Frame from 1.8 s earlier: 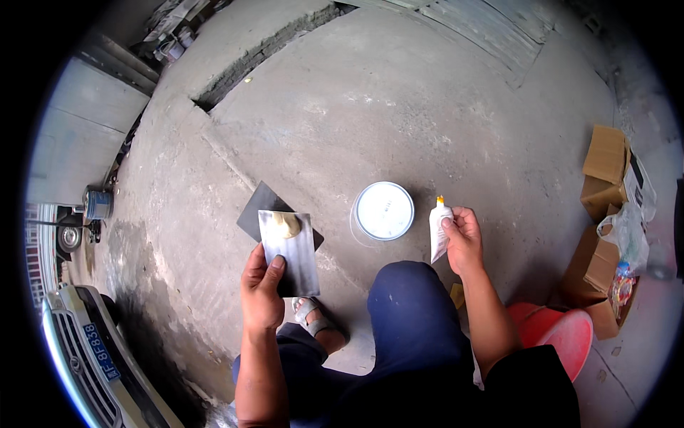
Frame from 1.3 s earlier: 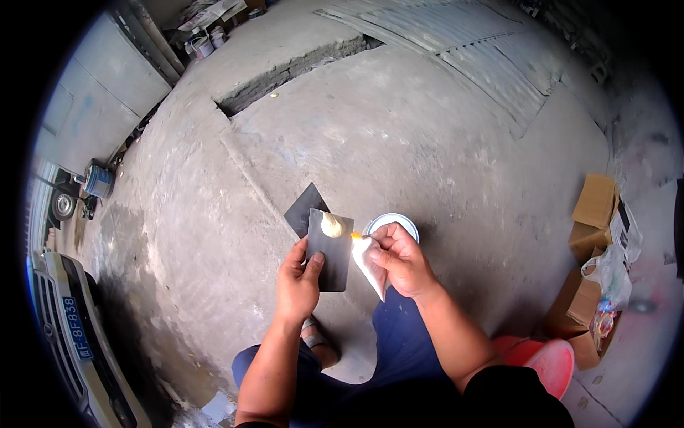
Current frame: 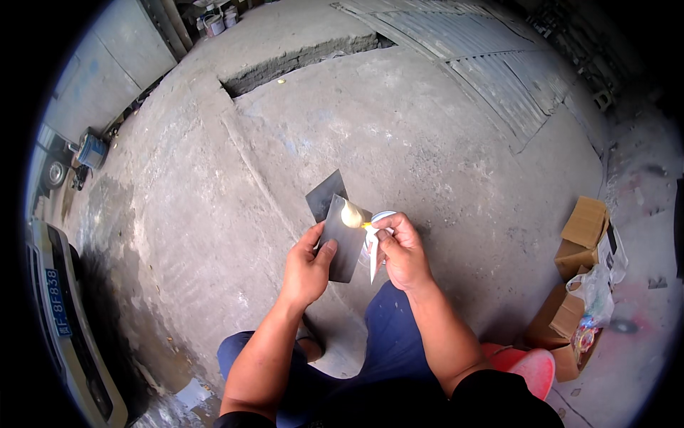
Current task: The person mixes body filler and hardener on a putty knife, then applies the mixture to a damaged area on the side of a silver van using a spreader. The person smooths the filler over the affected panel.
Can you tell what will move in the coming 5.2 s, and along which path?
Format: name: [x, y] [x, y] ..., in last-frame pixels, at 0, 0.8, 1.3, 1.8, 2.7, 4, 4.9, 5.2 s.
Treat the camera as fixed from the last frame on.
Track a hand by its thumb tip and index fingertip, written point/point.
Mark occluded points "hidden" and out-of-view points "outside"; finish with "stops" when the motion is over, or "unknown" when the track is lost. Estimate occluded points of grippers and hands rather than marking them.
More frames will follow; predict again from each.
metal putty scraper: [344, 240] [349, 237] [344, 239] [317, 242] hidden hidden hidden hidden
metal putty scraper: [326, 196] [332, 193] [327, 195] [299, 195] hidden hidden hidden hidden
white hardener tube with yellow tip: [372, 250] [377, 247] [426, 228] [389, 228] [345, 396] hidden hidden hidden
left hand: [333, 243]/[332, 223] [339, 241]/[337, 222] [334, 239]/[337, 221] [308, 244]/[311, 224] unknown
right hand: [378, 230]/[375, 227] [379, 233]/[376, 233] [432, 219]/[433, 202] [387, 243]/[390, 238] outside unknown

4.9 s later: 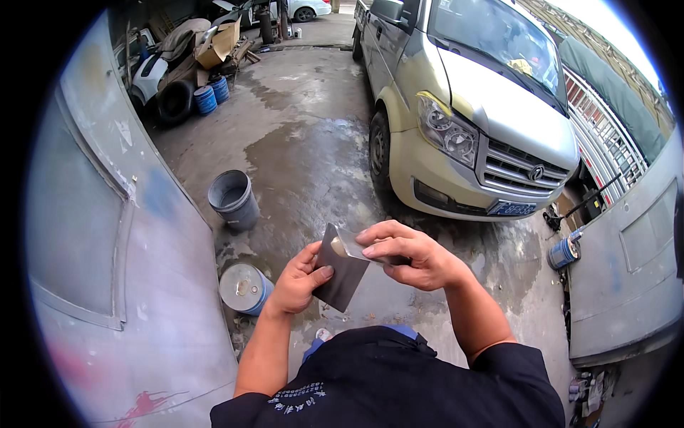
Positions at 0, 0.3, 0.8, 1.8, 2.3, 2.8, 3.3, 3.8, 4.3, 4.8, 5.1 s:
metal putty scraper: [340, 272] [312, 210] [309, 134] [271, 83] [267, 75] [283, 62] [285, 56] [288, 47] [288, 52] stops
metal putty scraper: [361, 248] [347, 170] [326, 115] [286, 83] [276, 61] [289, 54] [293, 44] [289, 58] [296, 44] [303, 42] [297, 41]
left hand: [331, 272]/[335, 244] [309, 219]/[306, 193] [310, 145]/[305, 127] [270, 77]/[278, 76] [258, 71]/[274, 73] [276, 61]/[284, 62] [278, 51]/[291, 54] [279, 45]/[293, 49] [285, 48]/[296, 51] stops
right hand: [400, 264]/[376, 251] [363, 195]/[341, 177] [340, 128]/[324, 116] [288, 80]/[289, 78] [284, 65]/[275, 57] [296, 59]/[290, 53] [301, 50]/[292, 43] [292, 56]/[297, 56] [298, 49]/[294, 42] stops

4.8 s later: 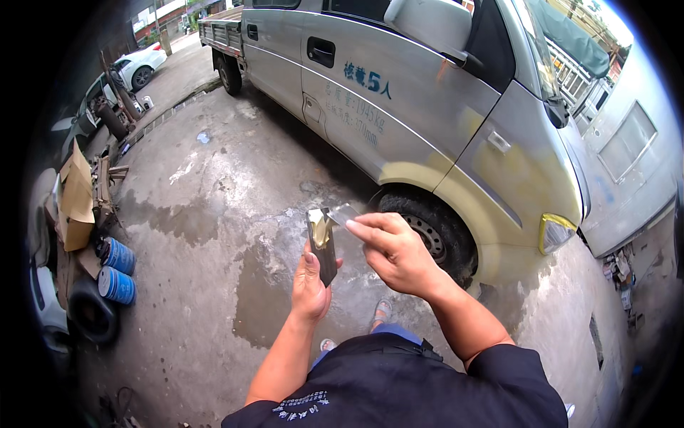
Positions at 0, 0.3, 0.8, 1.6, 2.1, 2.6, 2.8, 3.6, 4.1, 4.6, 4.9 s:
metal putty scraper: [322, 246] [322, 264] [317, 248] [341, 276] [320, 240] [339, 272] [326, 248] [338, 242] [338, 275] [329, 241] [330, 255]
metal putty scraper: [345, 217] [341, 239] [382, 264] [364, 231] [340, 234] [374, 221] [390, 281] [367, 269] [369, 253] [354, 233] [367, 235]
left hand: [304, 252]/[318, 230] [293, 252]/[330, 239] [288, 251]/[323, 228] [308, 263]/[343, 251] [305, 249]/[319, 227] [304, 256]/[345, 244] [296, 244]/[328, 227] [316, 255]/[343, 229] [308, 258]/[348, 249] [314, 245]/[327, 223] [303, 246]/[334, 233]
right hand: [366, 252]/[347, 233] [381, 259]/[352, 247] [393, 266]/[384, 241] [393, 247]/[369, 233] [365, 261]/[346, 243] [408, 245]/[394, 230] [404, 278]/[395, 249] [375, 266]/[369, 246] [396, 265]/[374, 254] [375, 255]/[359, 235] [400, 262]/[374, 248]

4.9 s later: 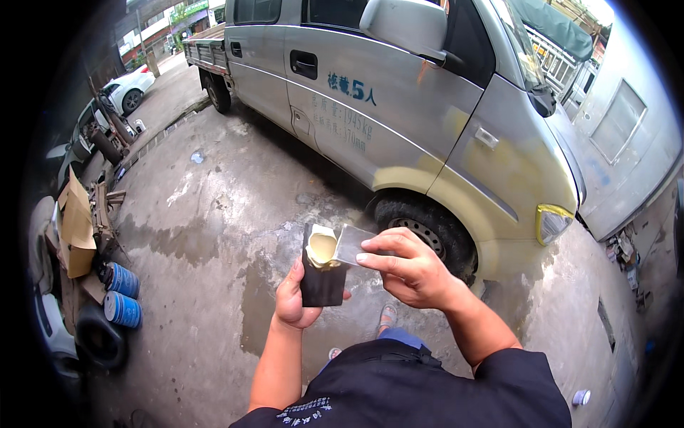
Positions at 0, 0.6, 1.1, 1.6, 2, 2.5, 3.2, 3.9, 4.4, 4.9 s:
metal putty scraper: [323, 267] [331, 261] [340, 288] [324, 257] [320, 264] [315, 262] [330, 285] [313, 265] [315, 257] [345, 274]
metal putty scraper: [355, 246] [387, 277] [374, 270] [340, 248] [345, 243] [390, 245] [346, 249] [341, 246] [380, 265] [390, 245]
left hand: [296, 261]/[325, 245] [304, 263]/[333, 237] [315, 275]/[353, 263] [306, 258]/[325, 239] [293, 257]/[323, 243] [288, 263]/[319, 240] [295, 273]/[334, 260] [289, 260]/[316, 246] [289, 259]/[320, 237] [322, 264]/[351, 255]
right hand: [391, 269]/[362, 259] [398, 277]/[387, 251] [404, 279]/[383, 264] [365, 270]/[346, 252] [376, 269]/[349, 258] [397, 258]/[387, 235] [376, 265]/[346, 255] [373, 269]/[345, 258] [389, 270]/[379, 243] [405, 268]/[392, 245]

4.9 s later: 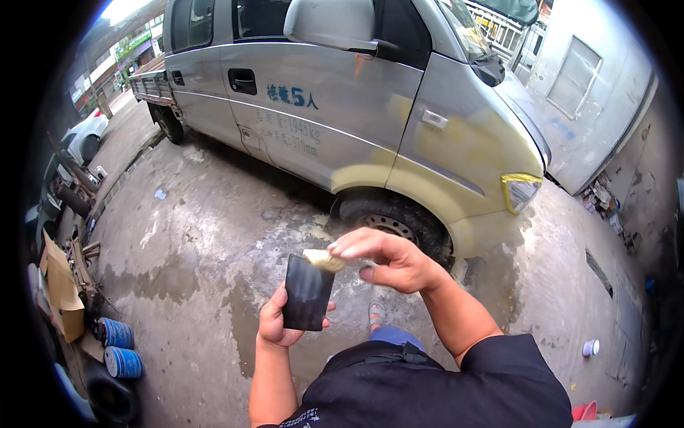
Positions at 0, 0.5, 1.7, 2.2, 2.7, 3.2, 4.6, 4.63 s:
metal putty scraper: [308, 292] [306, 274] [301, 258] [310, 298] [291, 280] [310, 303] [352, 246] [351, 246]
metal putty scraper: [340, 258] [320, 242] [340, 289] [327, 273] [347, 297] [338, 285] [297, 286] [301, 285]
left hand: [282, 288]/[311, 271] [284, 276]/[304, 254] [282, 277]/[301, 245] [276, 289]/[312, 270] [270, 285]/[292, 258] [297, 293]/[307, 267] [290, 290]/[289, 269] [294, 289]/[288, 269]
right hand: [361, 277]/[341, 259] [345, 270]/[324, 254] [349, 285]/[339, 265] [358, 279]/[327, 275] [358, 289]/[344, 269] [346, 277]/[335, 257] [361, 249]/[365, 234] [358, 252]/[364, 236]

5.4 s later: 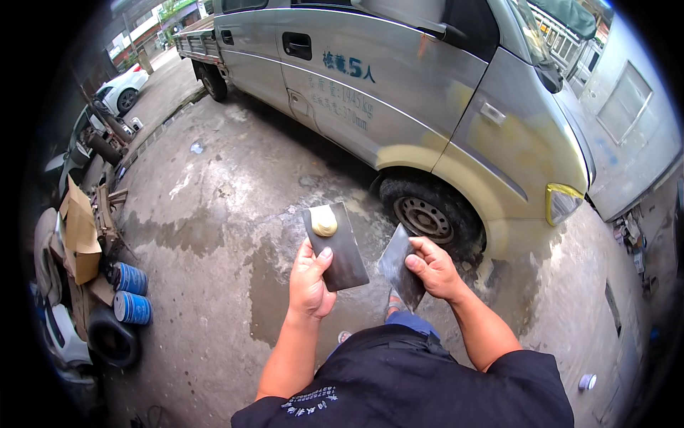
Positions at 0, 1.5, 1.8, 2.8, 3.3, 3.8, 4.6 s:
metal putty scraper: [402, 267] [365, 235] [350, 244] [385, 268] [398, 174] [407, 144] [410, 127]
metal putty scraper: [336, 247] [350, 276] [330, 245] [343, 232] [367, 202] [390, 147] [364, 136]
left hand: [331, 250]/[328, 230] [312, 262]/[355, 251] [315, 252]/[332, 227] [314, 234]/[349, 211] [342, 187]/[376, 187] [378, 144]/[391, 140] [352, 114]/[383, 132]
right hand: [405, 261]/[398, 248] [401, 254]/[369, 244] [375, 270]/[355, 250] [398, 266]/[391, 242] [425, 194]/[409, 175] [419, 171]/[409, 150] [419, 155]/[409, 130]

